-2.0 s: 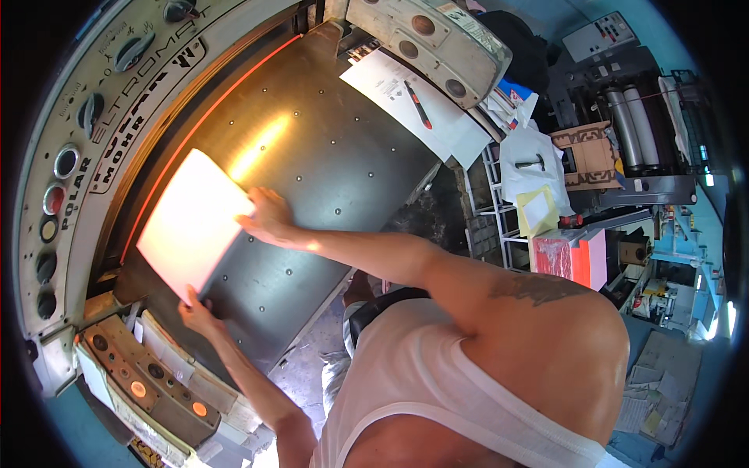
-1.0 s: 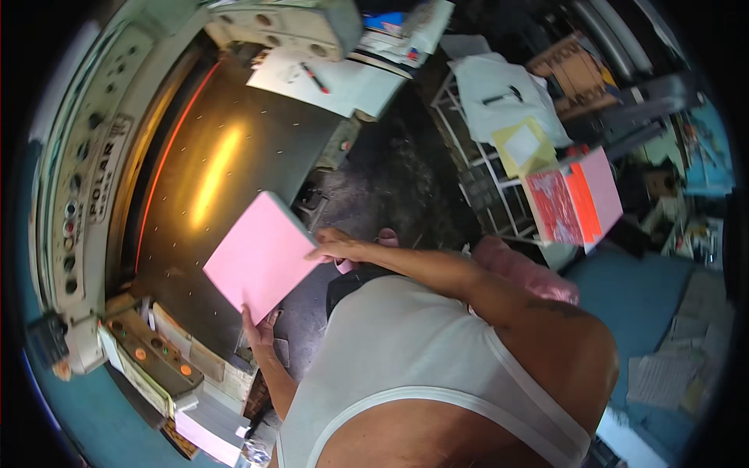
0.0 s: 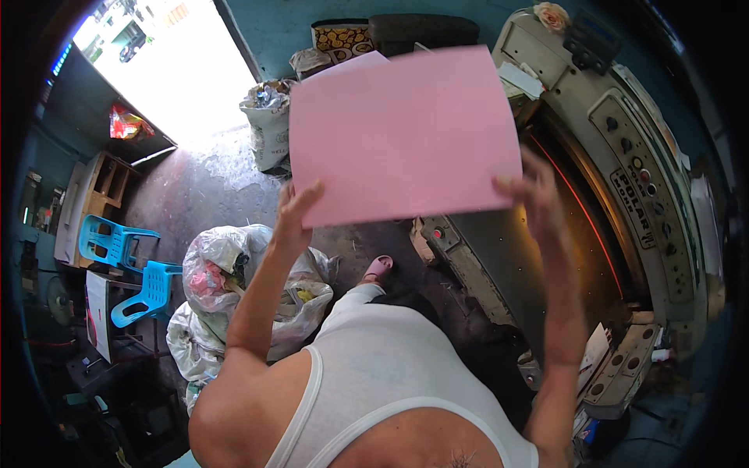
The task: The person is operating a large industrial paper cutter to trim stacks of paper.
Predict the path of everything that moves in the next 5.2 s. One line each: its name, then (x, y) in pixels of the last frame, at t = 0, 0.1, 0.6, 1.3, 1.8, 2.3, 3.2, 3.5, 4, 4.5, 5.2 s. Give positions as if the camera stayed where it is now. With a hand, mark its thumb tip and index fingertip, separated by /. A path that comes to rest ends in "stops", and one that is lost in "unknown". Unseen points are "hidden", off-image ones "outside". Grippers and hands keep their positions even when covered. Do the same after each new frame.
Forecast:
pink paper stack: (404, 135) (378, 82) (358, 60) (386, 69) stops
white printed sheet: (579, 355) (579, 355) (579, 355) (579, 355) (579, 355) (579, 355) (579, 355) (586, 359) (575, 336) (557, 319) (567, 347)
left hand: (320, 181)/(331, 178) (314, 129)/(325, 130) (337, 79)/(340, 90) (293, 89)/(292, 92) (535, 224)/(535, 218) (484, 432)/(487, 428) (566, 357)/(563, 351) (573, 367)/(570, 365) (550, 317)/(545, 315) (525, 288)/(516, 285) (541, 305)/(553, 292)
right hand: (502, 177)/(488, 149) (472, 86)/(463, 82) (414, 46)/(416, 55) (404, 79)/(415, 62) (451, 410)/(444, 406) outside (506, 419)/(513, 420) (549, 391)/(566, 388) (541, 383)/(565, 379) (542, 368)/(559, 362) (550, 370)/(553, 371)

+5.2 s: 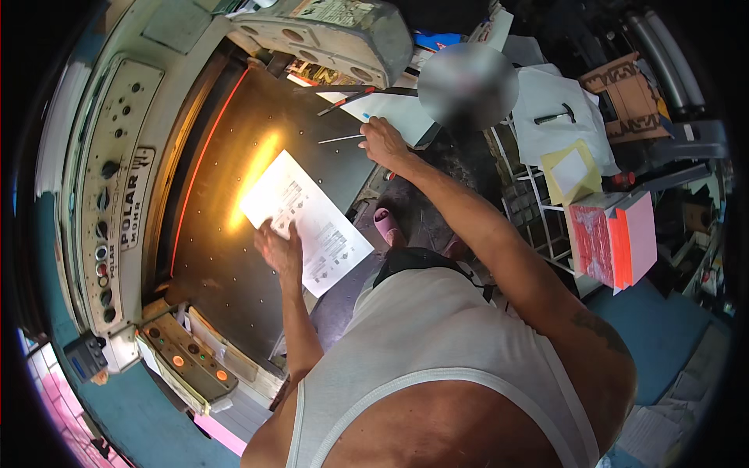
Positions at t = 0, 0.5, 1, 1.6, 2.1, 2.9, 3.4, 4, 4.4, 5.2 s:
pink paper stack with orange edge: (638, 239) (638, 239) (638, 239) (638, 239) (638, 239) (636, 244) (541, 236) (292, 246) (295, 226) (299, 222)
white printed sheet: (307, 222) (351, 233) (351, 233) (351, 233) (351, 233) (351, 233) (351, 233) (351, 233) (351, 233) (314, 285)
thin white strip: (341, 139) (341, 139) (399, 168) (469, 207) hidden hidden hidden hidden hidden hidden
left hand: (294, 224)/(273, 218) (323, 100)/(313, 99) (392, 163)/(379, 135) (475, 176)/(487, 185) (579, 250)/(577, 238) (615, 229)/(601, 221) (530, 254)/(510, 237) (250, 224)/(258, 197) (268, 205)/(267, 178) (279, 191)/(277, 180)
right hand: (368, 143)/(369, 135) (429, 217)/(434, 210) (492, 321)/(492, 324) (500, 236)/(506, 215) (506, 353)/(507, 352) (624, 292)/(608, 272) (573, 260)/(564, 252) (351, 279)/(352, 249) (328, 265)/(341, 252) (349, 243)/(359, 231)

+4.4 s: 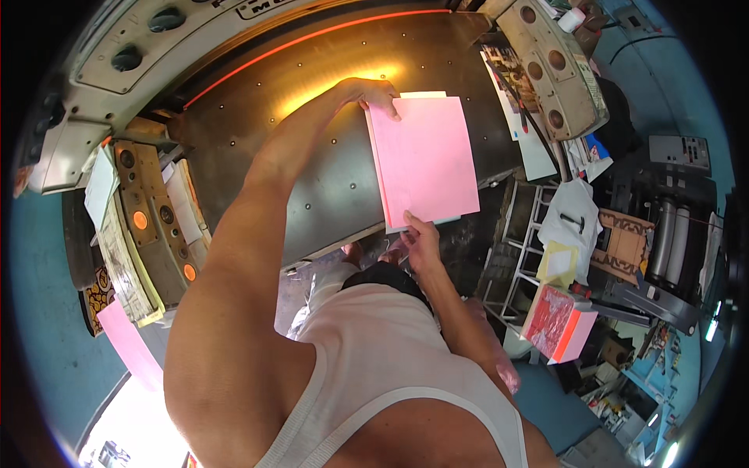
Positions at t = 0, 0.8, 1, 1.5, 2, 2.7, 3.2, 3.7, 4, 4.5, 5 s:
pink paper stack with orange edge: (424, 161) (425, 162) (438, 165) (436, 160) (384, 114) (378, 137) (379, 139) (376, 139) (374, 143) (377, 141) (364, 145)
white printed sheet: (423, 95) (426, 230) (468, 226) (369, 178) (478, 78) (463, 99) (460, 91) (459, 88) (467, 86) (289, 166) (455, 91)
left hand: (397, 121)/(396, 99) (417, 121)/(404, 108) (421, 123)/(405, 120) (409, 150)/(401, 129) (337, 160)/(306, 127) (333, 174)/(306, 152) stops
right hand: (408, 215)/(417, 211) (444, 210)/(444, 205) (475, 202)/(475, 195) (484, 171)/(480, 162) (445, 123)/(447, 92) (432, 140)/(434, 97) (434, 156)/(445, 107) (435, 158)/(441, 109) (419, 137)/(423, 70) (451, 134)/(441, 90) (393, 149)/(366, 114)

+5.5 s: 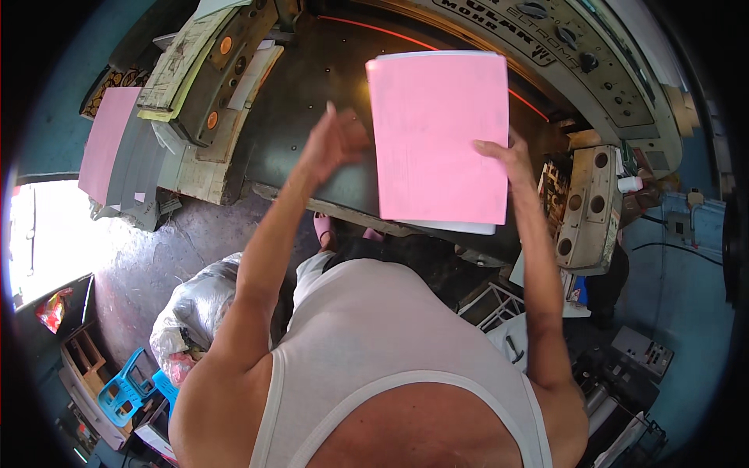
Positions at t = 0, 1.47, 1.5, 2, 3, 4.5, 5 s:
pink paper stack with orange edge: (440, 138) (424, 145) (425, 144) (420, 100) (422, 34) (386, 25) (401, 28)
white printed sheet: (459, 227) (354, 138) (354, 136) (360, 73) (375, 19) (338, 13) (353, 15)
left hand: (330, 104)/(362, 114) (393, 165)/(373, 171) (392, 164)/(374, 171) (374, 95)/(368, 103) (388, 12)/(368, 14) (352, 5)/(338, 15) (369, 8)/(347, 15)
right hand: (478, 144)/(481, 124) (446, 176)/(436, 172) (448, 176)/(438, 172) (439, 132)/(437, 131) (459, 40)/(457, 43) (419, 25)/(419, 29) (436, 31)/(434, 36)

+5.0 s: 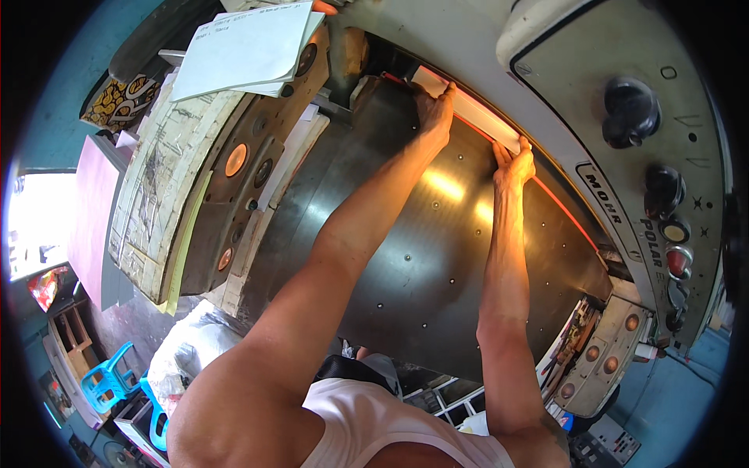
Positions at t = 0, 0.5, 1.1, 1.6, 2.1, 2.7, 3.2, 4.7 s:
pink paper stack with orange edge: (483, 118) (475, 110) (485, 122) (511, 144) (510, 138) (511, 166) (518, 210) (497, 150)
white printed sheet: (427, 81) (411, 68) hidden hidden hidden (460, 113) (476, 160) (443, 99)
left hand: (452, 79)/(419, 76) (441, 76)/(433, 72) (463, 115)/(444, 94) (451, 121)/(458, 104) (467, 123)/(457, 95) (453, 164)/(445, 135) (447, 206)/(454, 179) (442, 142)/(430, 119)
right hand: (524, 136)/(517, 136) (508, 122)/(504, 122) (534, 146)/(531, 145) (555, 168)/(550, 170) (571, 181)/(554, 176) (536, 228)/(541, 224) (526, 283)/(546, 271) (528, 203)/(541, 187)

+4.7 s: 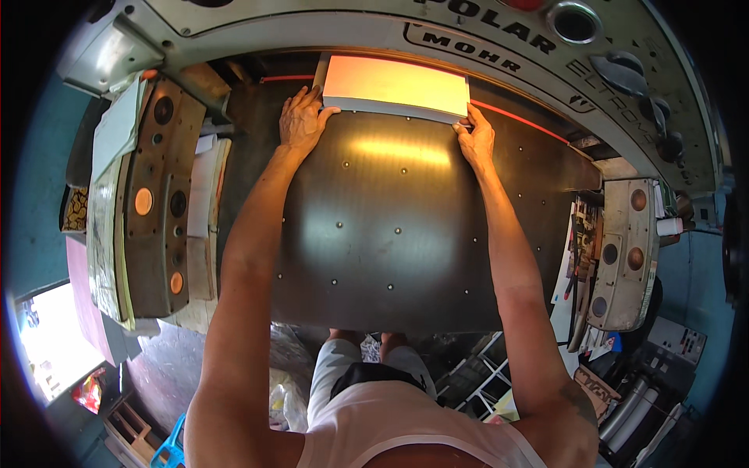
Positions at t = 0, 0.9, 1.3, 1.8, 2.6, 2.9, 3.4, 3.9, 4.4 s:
pink paper stack with orange edge: (396, 89) (385, 70) (385, 73) (387, 73) (386, 71) (385, 71) (382, 67) (373, 68) (381, 70)
left hand: (338, 109)/(322, 96) (338, 64)/(328, 57) (336, 72)/(324, 55) (331, 71)/(319, 45) (343, 68)/(328, 61) (340, 69)/(326, 64) (337, 68)/(313, 51) (323, 70)/(302, 56) (335, 73)/(334, 53)
right hand: (457, 124)/(463, 102) (436, 78)/(460, 76) (437, 85)/(452, 77) (458, 98)/(472, 74) (428, 84)/(444, 78) (427, 83)/(441, 79) (423, 85)/(447, 84) (417, 84)/(437, 76) (434, 94)/(447, 69)

